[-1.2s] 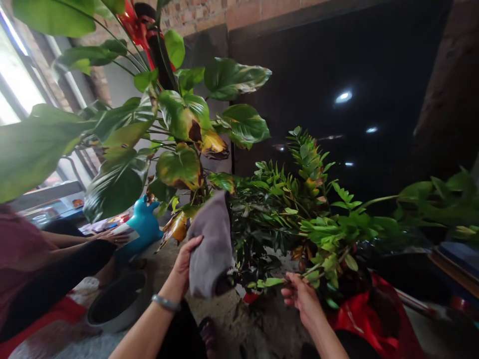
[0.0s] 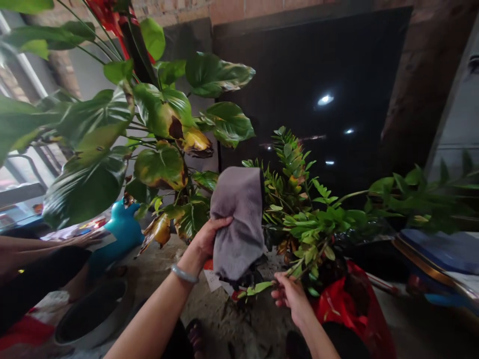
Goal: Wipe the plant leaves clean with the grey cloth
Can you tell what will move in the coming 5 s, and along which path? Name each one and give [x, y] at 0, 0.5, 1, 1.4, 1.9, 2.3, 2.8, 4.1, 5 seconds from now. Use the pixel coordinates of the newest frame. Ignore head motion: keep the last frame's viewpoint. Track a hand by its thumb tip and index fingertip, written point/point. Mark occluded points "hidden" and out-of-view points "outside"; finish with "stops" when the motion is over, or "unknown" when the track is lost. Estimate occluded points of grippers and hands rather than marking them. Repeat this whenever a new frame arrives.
grey cloth: [239, 221] [251, 251] [237, 294] [245, 261] [244, 223] [237, 249] [228, 285] hidden [202, 276]
left hand: [237, 224]/[238, 218] [246, 245]/[248, 233] [245, 280]/[247, 270] [247, 257]/[246, 252] [244, 227]/[243, 222] [232, 251]/[229, 239] [224, 279]/[223, 268] unknown

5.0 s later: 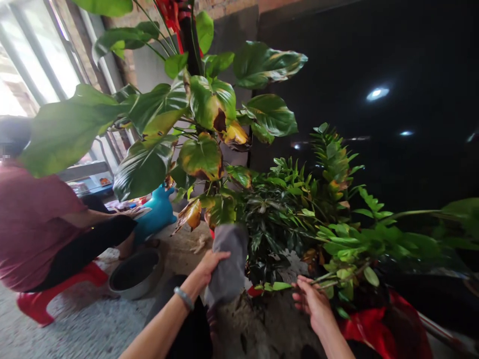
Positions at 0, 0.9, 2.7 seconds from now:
grey cloth: [228, 264] [227, 218] [293, 248]
left hand: [231, 251]/[229, 247] [222, 219]/[224, 214] [282, 236]/[286, 229]
right hand: [295, 276]/[299, 277] [299, 278]/[301, 277] [302, 290]/[305, 298]

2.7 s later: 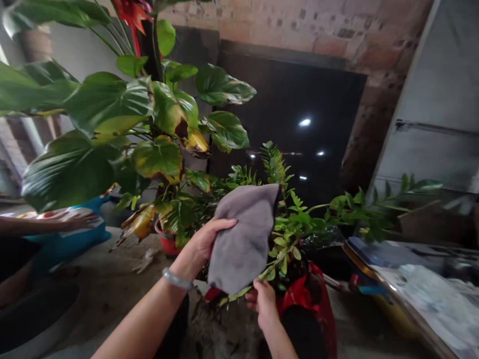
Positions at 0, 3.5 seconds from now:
grey cloth: [242, 237] [229, 302]
left hand: [235, 228]/[238, 224] [223, 288]/[226, 288]
right hand: [252, 276]/[254, 282] [220, 310]/[226, 314]

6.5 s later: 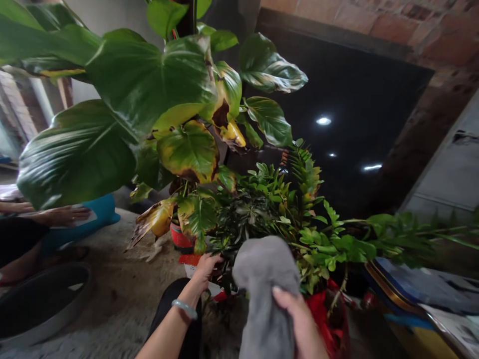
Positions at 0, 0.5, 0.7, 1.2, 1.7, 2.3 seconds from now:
grey cloth: [266, 294] [257, 317] [292, 264] [245, 311] [242, 318] [240, 316]
left hand: [223, 259]/[222, 257] [221, 254]/[218, 254] [222, 254]/[219, 254] [226, 255]/[221, 264] [231, 283]/[237, 278] [239, 293]/[235, 288]
right hand: [277, 284]/[271, 284] [272, 288]/[264, 299] [304, 240]/[289, 251] [255, 314]/[252, 303] [250, 331]/[247, 306] [243, 310]/[242, 302]

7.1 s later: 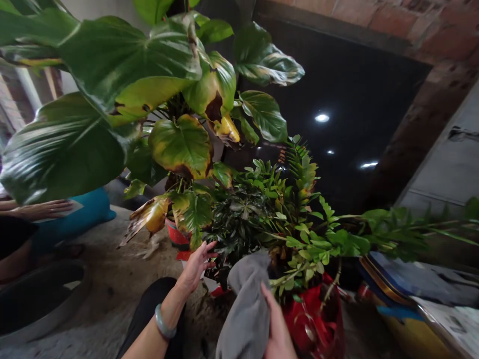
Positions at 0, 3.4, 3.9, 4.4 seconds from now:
grey cloth: [246, 307] [228, 246] [255, 240] [254, 242]
right hand: [265, 276]/[254, 284] [237, 239]/[235, 243] [265, 240]/[262, 240] [264, 238]/[262, 239]

